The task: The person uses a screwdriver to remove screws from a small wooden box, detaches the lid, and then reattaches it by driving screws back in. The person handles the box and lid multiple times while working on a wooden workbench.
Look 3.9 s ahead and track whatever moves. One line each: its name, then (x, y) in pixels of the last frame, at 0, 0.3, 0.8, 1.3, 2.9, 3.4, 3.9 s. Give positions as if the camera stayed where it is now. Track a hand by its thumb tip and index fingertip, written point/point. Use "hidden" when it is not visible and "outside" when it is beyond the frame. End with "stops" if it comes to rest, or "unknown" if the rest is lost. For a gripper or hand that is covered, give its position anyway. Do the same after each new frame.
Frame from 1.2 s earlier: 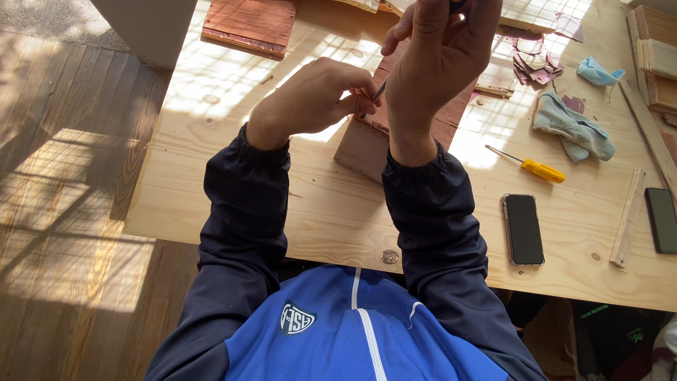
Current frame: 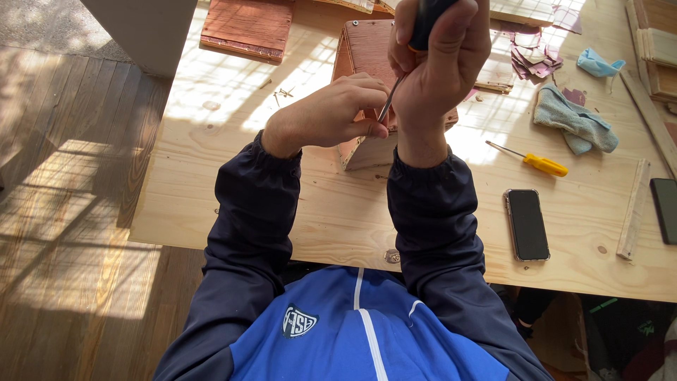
black and orange screwdriver: (417, 44) (404, 47) (417, 45) (452, 41) hidden hidden (433, 23)
right hand: (465, 8)/(428, 22) outside/(411, 14) outside outside unknown

